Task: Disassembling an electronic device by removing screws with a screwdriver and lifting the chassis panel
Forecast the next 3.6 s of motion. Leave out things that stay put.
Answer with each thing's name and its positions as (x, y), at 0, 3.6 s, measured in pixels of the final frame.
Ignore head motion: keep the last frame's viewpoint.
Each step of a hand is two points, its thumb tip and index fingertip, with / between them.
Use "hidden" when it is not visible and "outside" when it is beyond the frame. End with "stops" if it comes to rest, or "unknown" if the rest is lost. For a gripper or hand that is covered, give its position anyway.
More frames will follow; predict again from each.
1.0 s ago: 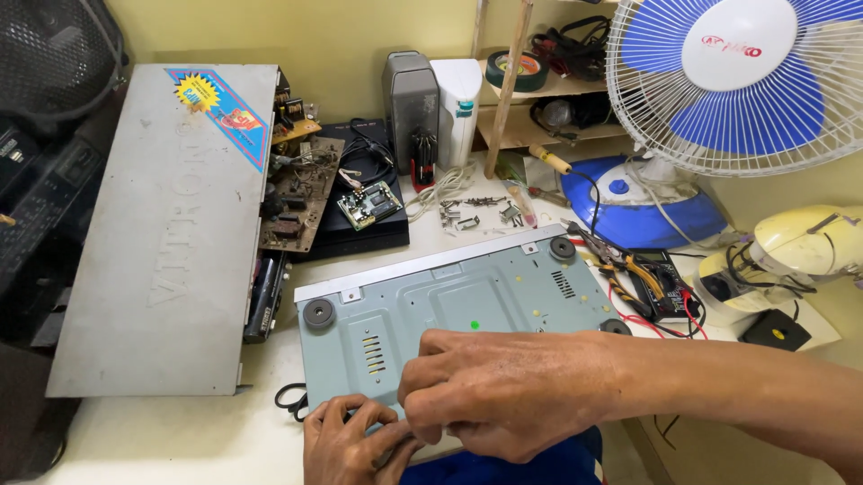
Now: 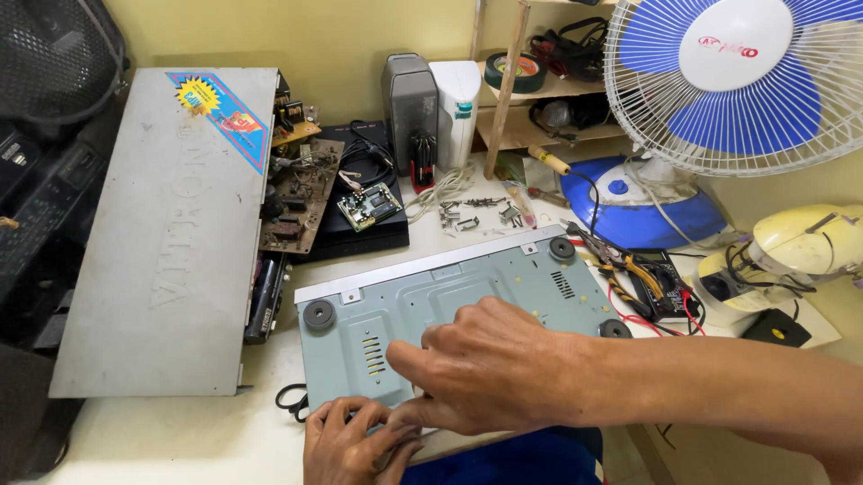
left hand: (420, 437)/(409, 429) (401, 444)/(379, 448)
right hand: (392, 416)/(434, 363) (358, 423)/(415, 389)

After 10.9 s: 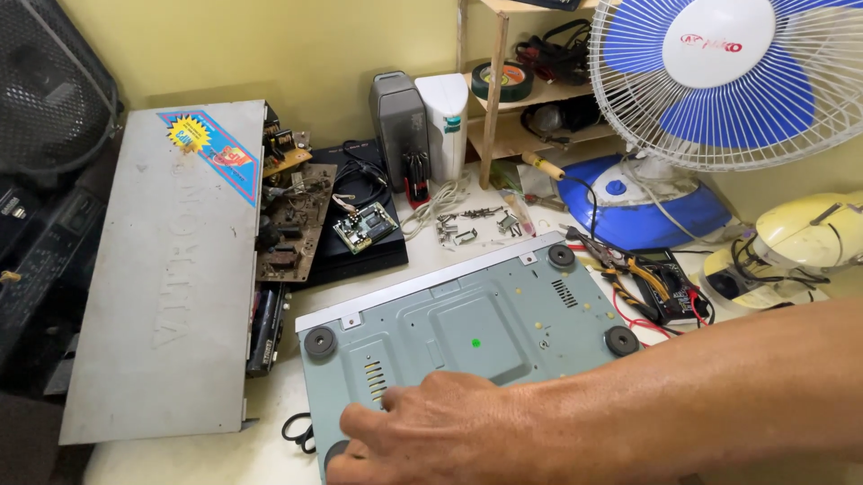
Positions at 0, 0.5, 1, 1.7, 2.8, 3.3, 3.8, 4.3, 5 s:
red and white handled screwdriver: hidden hidden (431, 452) (629, 307) (593, 236) (573, 234) (557, 228) (575, 234) (621, 268)
right hand: (392, 478)/(365, 459) (385, 472)/(362, 458) (421, 483)/(420, 473) (654, 316)/(661, 305) (606, 231)/(603, 223) (580, 226)/(576, 213) (560, 225)/(556, 219) (586, 228)/(582, 221) (629, 288)/(648, 274)

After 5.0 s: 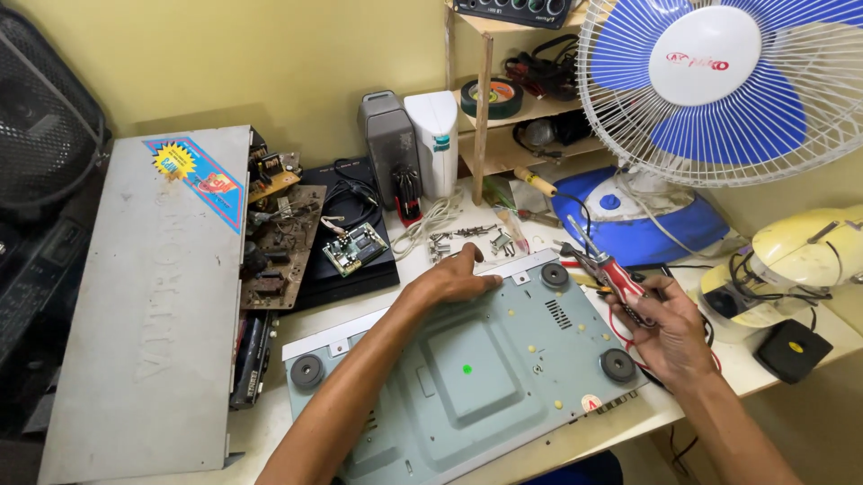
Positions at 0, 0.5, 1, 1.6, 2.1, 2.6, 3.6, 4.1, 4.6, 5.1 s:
grey-green metal device chassis: (454, 383) (454, 383) (450, 384) (462, 367) (473, 360) (474, 363) (480, 355) stops
red and white handled screwdriver: (619, 280) (603, 282) (601, 289) (622, 282) (647, 284) (653, 284) (658, 249) (639, 228) (639, 222) (633, 223)
left hand: (499, 280)/(479, 262) (413, 289)/(410, 250) (319, 404)/(287, 366) (331, 391)/(291, 346) (333, 359)/(282, 324) (311, 324)/(300, 311) (311, 297)/(330, 300) (304, 301)/(330, 305) (302, 302)/(329, 308) (301, 301)/(315, 282)
right hand: (628, 301)/(647, 286) (617, 298)/(625, 288) (613, 296)/(619, 284) (641, 296)/(645, 284) (664, 304)/(670, 292) (653, 300)/(665, 285) (651, 260)/(667, 245) (626, 231)/(629, 235) (622, 226)/(623, 224) (615, 232)/(630, 210)

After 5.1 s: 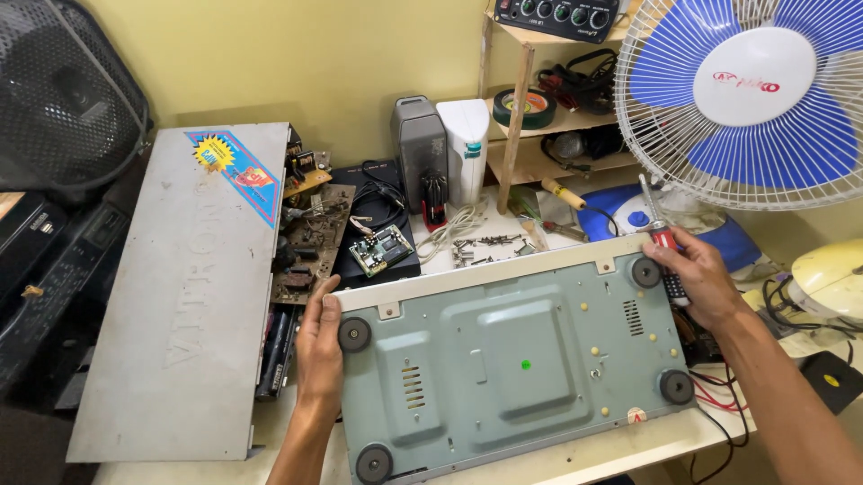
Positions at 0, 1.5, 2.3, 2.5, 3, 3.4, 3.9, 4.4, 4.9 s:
red and white handled screwdriver: (663, 241) (622, 321) (422, 282) (407, 286) (402, 283) (402, 281) (400, 282) (400, 281) (399, 291)
left hand: (330, 298)/(342, 279) (363, 308)/(348, 290) (369, 311)/(349, 290) (376, 313)/(347, 287) stops
right hand: (646, 249)/(661, 228) (626, 339)/(623, 310) (405, 297)/(424, 254) (394, 294)/(403, 253) (390, 290)/(390, 252) (388, 290)/(389, 254) (388, 292)/(387, 255) (387, 292)/(384, 255) (387, 297)/(373, 272)

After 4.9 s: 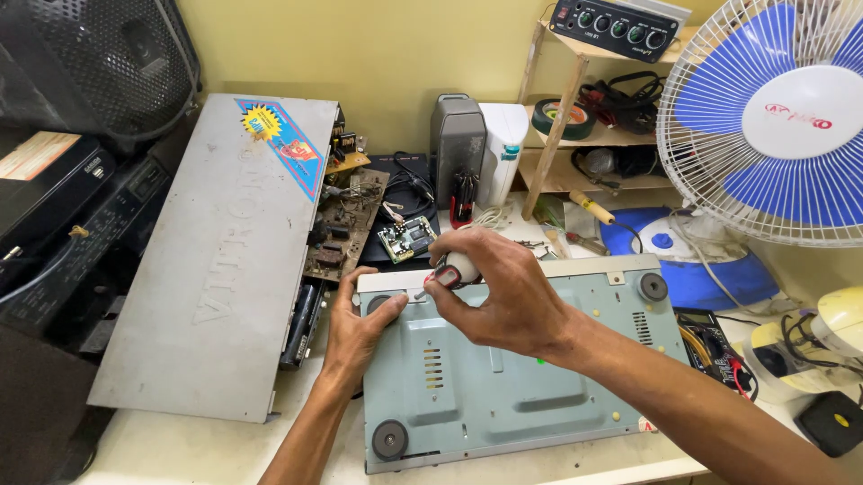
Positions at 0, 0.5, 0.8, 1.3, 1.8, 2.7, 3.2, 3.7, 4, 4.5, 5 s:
red and white handled screwdriver: (448, 275) (437, 277) (429, 292) (439, 278) (436, 274) (433, 273) (427, 275) (428, 270) (427, 282) (429, 270) (427, 283)
left hand: (408, 297)/(376, 267) (410, 305)/(377, 274) (409, 311)/(379, 277) (414, 306)/(384, 282) (420, 306)/(392, 285) (423, 313)/(392, 290) stops
right hand: (433, 280)/(427, 253) (408, 257)/(419, 293) (391, 274)/(414, 313) (425, 229)/(421, 266) (417, 217)/(414, 247) (394, 255)/(417, 297) (390, 223)/(385, 233) (396, 261)/(372, 244) (388, 245)/(417, 229) (418, 258)/(426, 237) (405, 273)/(421, 248)

